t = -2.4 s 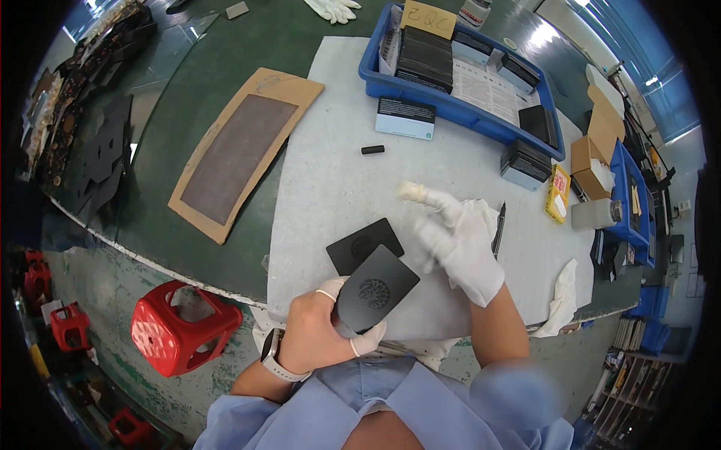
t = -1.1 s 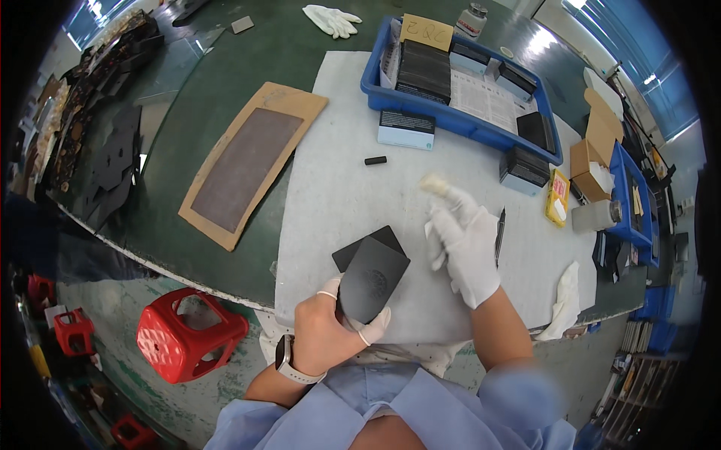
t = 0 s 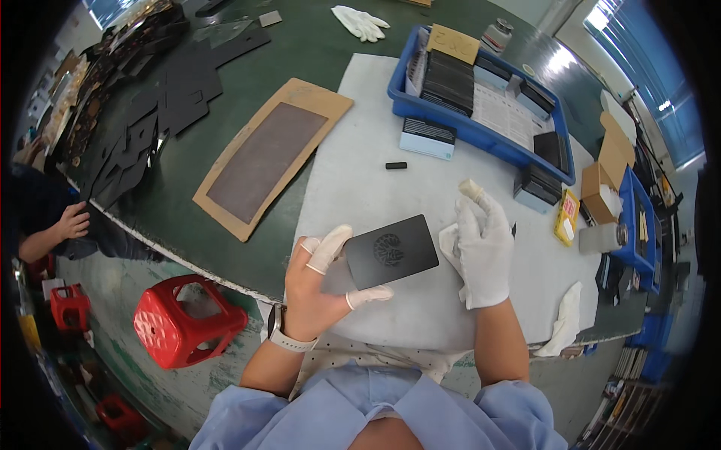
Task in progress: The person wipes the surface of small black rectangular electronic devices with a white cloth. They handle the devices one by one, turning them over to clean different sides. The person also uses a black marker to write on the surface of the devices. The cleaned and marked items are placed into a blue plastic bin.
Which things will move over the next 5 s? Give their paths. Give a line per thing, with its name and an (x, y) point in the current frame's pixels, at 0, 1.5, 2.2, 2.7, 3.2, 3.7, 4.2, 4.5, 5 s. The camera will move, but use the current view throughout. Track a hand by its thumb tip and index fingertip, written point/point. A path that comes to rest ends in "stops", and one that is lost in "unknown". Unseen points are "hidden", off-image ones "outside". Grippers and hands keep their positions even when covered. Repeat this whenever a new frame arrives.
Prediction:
black card with embossed logo: (391, 252) (395, 262) (398, 275) (405, 276) (402, 245) (408, 277) (410, 288) (409, 299) (390, 315)
white patterned wiping cloth: (455, 245) (452, 248) (484, 237) (484, 237) (484, 237) (466, 249) (472, 256) stops
left hand: (386, 294)/(350, 229) (393, 308)/(353, 234) (391, 319)/(364, 243) (396, 311)/(367, 239) (418, 301)/(373, 230) (410, 302)/(392, 242) (410, 314)/(400, 257) (408, 325)/(400, 271) (392, 339)/(374, 276)
right hand: (459, 207)/(464, 188) (455, 222)/(455, 201) (432, 240)/(432, 204) (429, 239)/(428, 207) (391, 271)/(408, 217) (468, 212)/(465, 183) (442, 231)/(435, 206) (475, 214)/(470, 192) (521, 256)/(515, 250)

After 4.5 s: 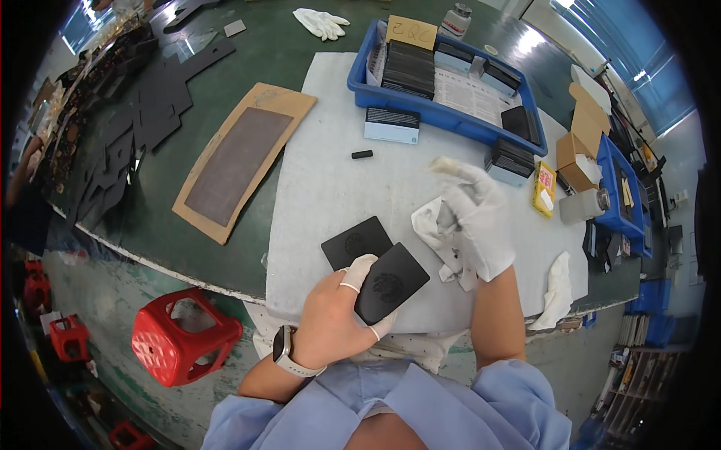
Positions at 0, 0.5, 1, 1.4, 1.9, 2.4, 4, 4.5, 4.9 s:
black card with embossed logo: (390, 283) (373, 302) (339, 306) (340, 312) stops
black marker pen: (484, 230) (484, 230) (535, 214) (389, 270) (372, 281) (369, 281) (371, 283) (371, 284) (351, 312)
left hand: (393, 310)/(377, 256) (378, 327)/(351, 263) (353, 329)/(318, 275) (351, 336)/(308, 281) stops
right hand: (448, 194)/(440, 172) (502, 233)/(495, 228) (552, 214)/(554, 206) (396, 267)/(407, 249) (362, 287)/(371, 272) (360, 286)/(371, 271) (363, 290)/(372, 273) (365, 289)/(374, 276) (359, 306)/(355, 298)

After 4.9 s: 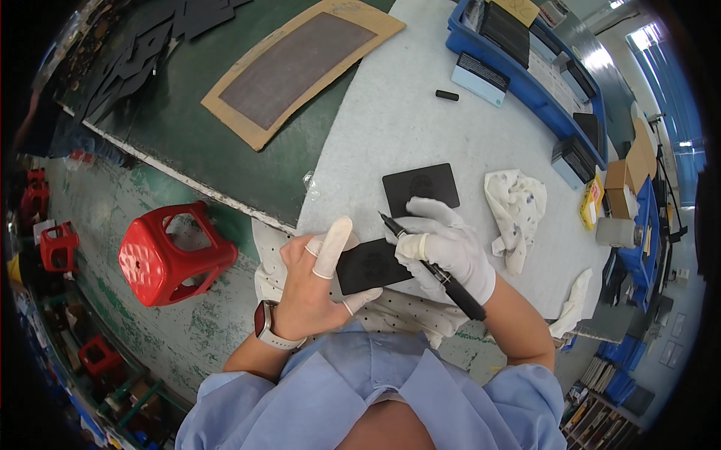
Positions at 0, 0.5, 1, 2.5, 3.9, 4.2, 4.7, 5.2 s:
black card with embossed logo: (374, 265) (373, 266) (374, 265) (373, 264) (361, 255) stops
black marker pen: (435, 268) (437, 276) (448, 254) (443, 247) (463, 272) (465, 270) (448, 273) (456, 263)
left hand: (372, 292)/(347, 219) (370, 292)/(345, 218) (372, 289)/(342, 214) (375, 292)/(346, 217) (359, 285)/(322, 209) stops
right hand: (403, 260)/(405, 250) (401, 279)/(387, 258) (406, 249)/(402, 224) (394, 253)/(404, 237) (419, 223)/(411, 246) (422, 236)/(408, 237) (416, 267)/(408, 222) (421, 247)/(408, 232)

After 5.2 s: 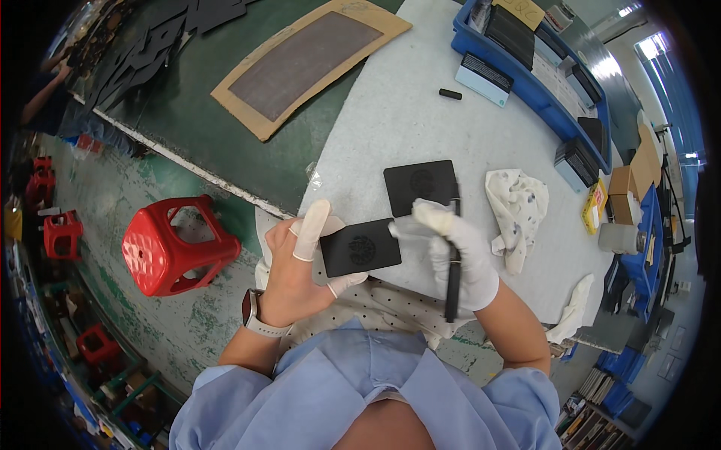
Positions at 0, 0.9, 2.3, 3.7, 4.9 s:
black card with embossed logo: (360, 247) (361, 248) (361, 248) (391, 254) (386, 237)
black marker pen: (454, 256) (457, 243) (454, 243) (492, 205) (492, 205)
left hand: (358, 277)/(325, 201) (360, 277)/(326, 201) (359, 276)/(326, 199) (392, 284)/(331, 192) (399, 269)/(368, 199)
right hand: (419, 240)/(406, 224) (406, 247)/(412, 232) (405, 245)/(409, 233) (441, 219)/(455, 172) (402, 208)/(427, 167)

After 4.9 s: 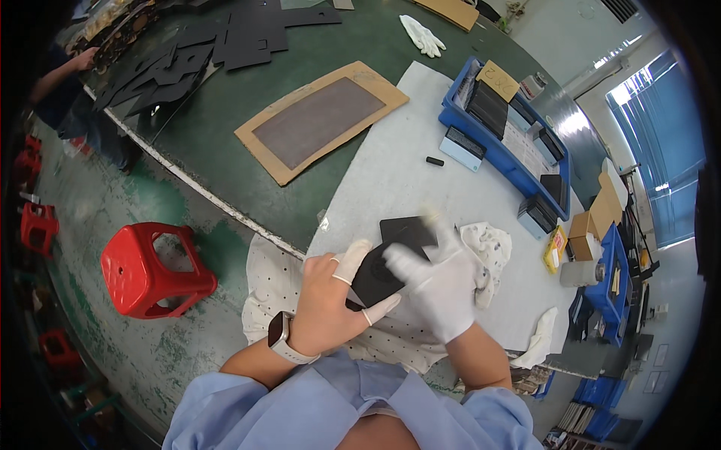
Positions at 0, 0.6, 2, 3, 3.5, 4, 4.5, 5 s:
black card with embossed logo: (381, 273) (386, 287) (400, 296) (451, 157) hidden hidden hidden hidden
stack of black and light-blue cards: (463, 150) (463, 150) (463, 150) (463, 150) (464, 151) (463, 158) (477, 181) (474, 209)
left hand: (389, 301)/(369, 241) (391, 315)/(383, 259) (421, 316)/(415, 241) (433, 120)/(419, 118) (434, 121)/(431, 122) (441, 150)/(428, 123) (451, 214)/(455, 145) (447, 244)/(453, 174)
right hand: (396, 250)/(415, 219) (407, 240)/(414, 212) (420, 281)/(409, 216) (469, 164)/(483, 155) (472, 163)/(491, 151) (473, 164)/(487, 152) (491, 170)/(495, 151) (495, 184)/(495, 162)

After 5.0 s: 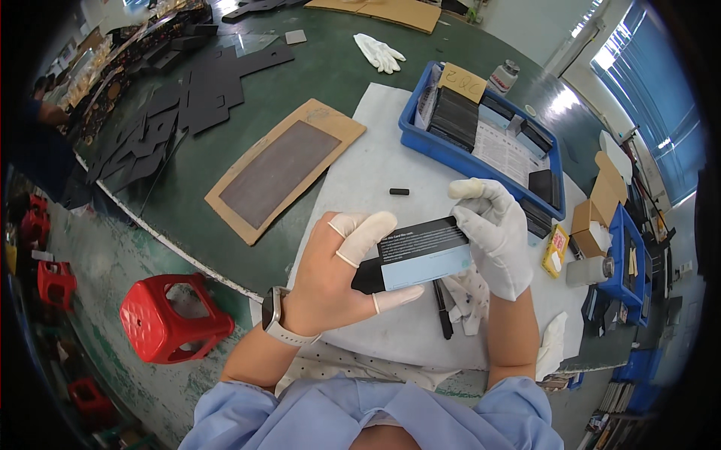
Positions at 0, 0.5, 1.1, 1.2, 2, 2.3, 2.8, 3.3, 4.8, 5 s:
stack of black and light-blue cards: (424, 253) (423, 239) (432, 165) stops
left hand: (409, 286)/(394, 219) (406, 270)/(393, 199) (403, 223)/(385, 159) (400, 227)/(381, 161) (364, 310)/(348, 246) (361, 308)/(353, 259) (361, 312)/(351, 262) (358, 306)/(347, 265) (368, 314)/(346, 270) (362, 307)/(335, 265)
right hand: (453, 214)/(454, 187) (444, 211)/(445, 190) (454, 172)/(460, 157) (458, 173)/(466, 157) (468, 176)/(473, 162) (467, 176)/(472, 161) (463, 178)/(467, 164) (462, 178)/(465, 163) (404, 234)/(414, 193) (399, 243)/(405, 207)

